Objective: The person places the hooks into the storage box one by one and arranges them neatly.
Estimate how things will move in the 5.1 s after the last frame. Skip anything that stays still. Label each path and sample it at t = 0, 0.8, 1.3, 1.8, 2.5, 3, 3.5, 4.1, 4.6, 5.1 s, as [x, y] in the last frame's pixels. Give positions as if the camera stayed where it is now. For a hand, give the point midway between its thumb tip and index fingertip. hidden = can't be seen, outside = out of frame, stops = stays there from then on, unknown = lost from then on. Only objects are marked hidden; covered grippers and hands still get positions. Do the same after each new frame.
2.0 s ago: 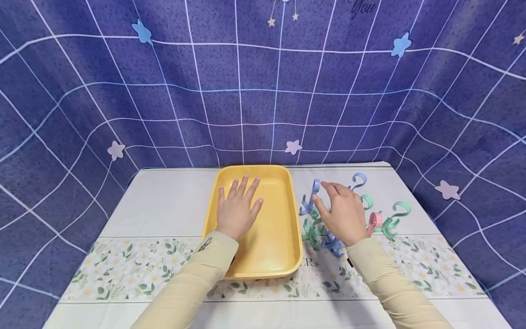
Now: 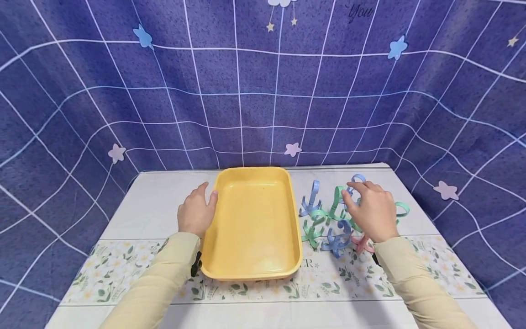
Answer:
green plastic hook: [401, 210] [401, 210] [401, 210] [401, 210] [390, 220] [391, 221] [392, 222] [395, 207] [393, 193] [376, 173]
left hand: [205, 186] [198, 201] [201, 212] [206, 219] stops
right hand: [340, 187] [373, 185] [392, 185] [399, 195] [396, 206] [399, 209] [401, 207] [408, 190] [410, 174] [401, 154]

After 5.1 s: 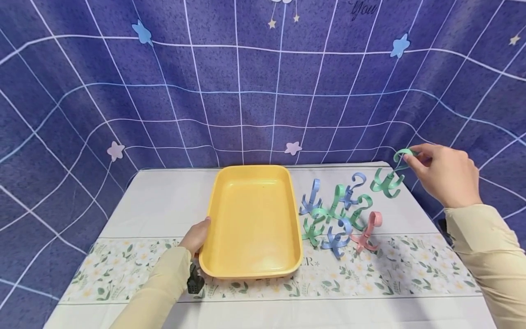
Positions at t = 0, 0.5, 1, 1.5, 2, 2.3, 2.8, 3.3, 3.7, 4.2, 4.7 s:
green plastic hook: [390, 176] [369, 173] [345, 173] [319, 175] [291, 178] [276, 185] [259, 195] [252, 201] [247, 203] [239, 206] [232, 206]
right hand: [403, 153] [378, 146] [349, 148] [320, 151] [290, 156] [274, 162] [254, 176] [243, 181] [238, 185] [230, 189] [222, 188]

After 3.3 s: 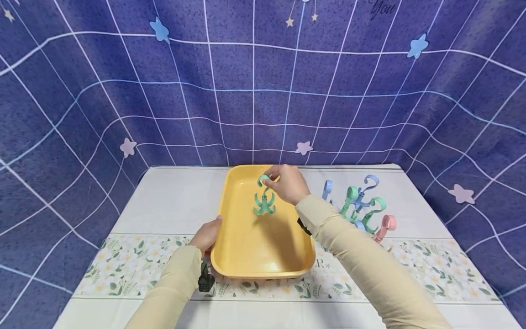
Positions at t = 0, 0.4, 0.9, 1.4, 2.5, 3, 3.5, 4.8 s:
green plastic hook: [265, 198] [259, 201] [251, 203] [244, 204] [241, 211] stops
right hand: [257, 178] [251, 183] [243, 186] [235, 185] [231, 196] [231, 198] [231, 195] [263, 180]

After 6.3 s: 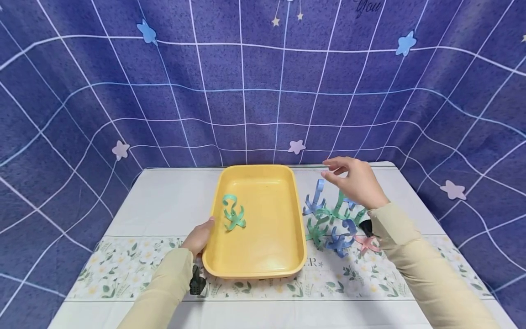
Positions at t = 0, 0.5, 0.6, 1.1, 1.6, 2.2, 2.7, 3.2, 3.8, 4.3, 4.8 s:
pink plastic hook: [367, 243] [367, 243] [367, 243] [367, 243] [367, 243] [368, 235] [371, 232] [371, 229] [367, 216] [360, 200] [340, 189]
right hand: [317, 169] [345, 175] [350, 176] [365, 193] [377, 213] [377, 222] [377, 222] [377, 213] [376, 196] [374, 179] [357, 167]

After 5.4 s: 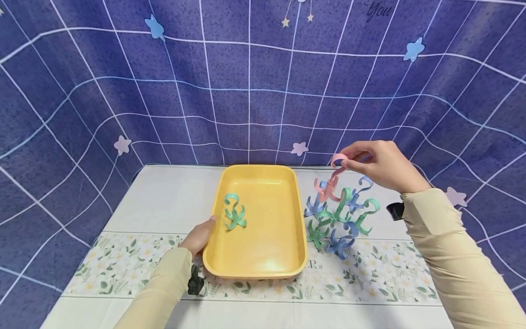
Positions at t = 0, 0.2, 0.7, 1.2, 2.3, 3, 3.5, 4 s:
pink plastic hook: [331, 182] [325, 182] [310, 186] [294, 192] [271, 205] [261, 210] stops
right hand: [335, 161] [328, 162] [311, 166] [293, 173] [266, 188] [254, 194] stops

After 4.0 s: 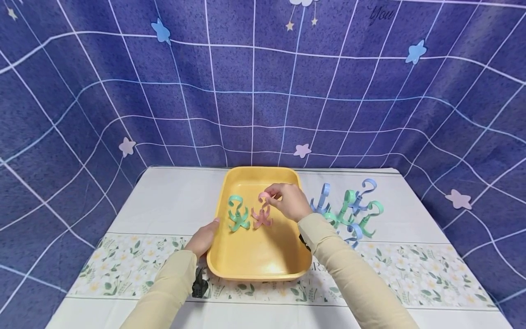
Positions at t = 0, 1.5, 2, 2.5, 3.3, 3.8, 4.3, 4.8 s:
right hand: [258, 197] [266, 193] [274, 189] [285, 186] [306, 187] [325, 189] [338, 199] [343, 212]

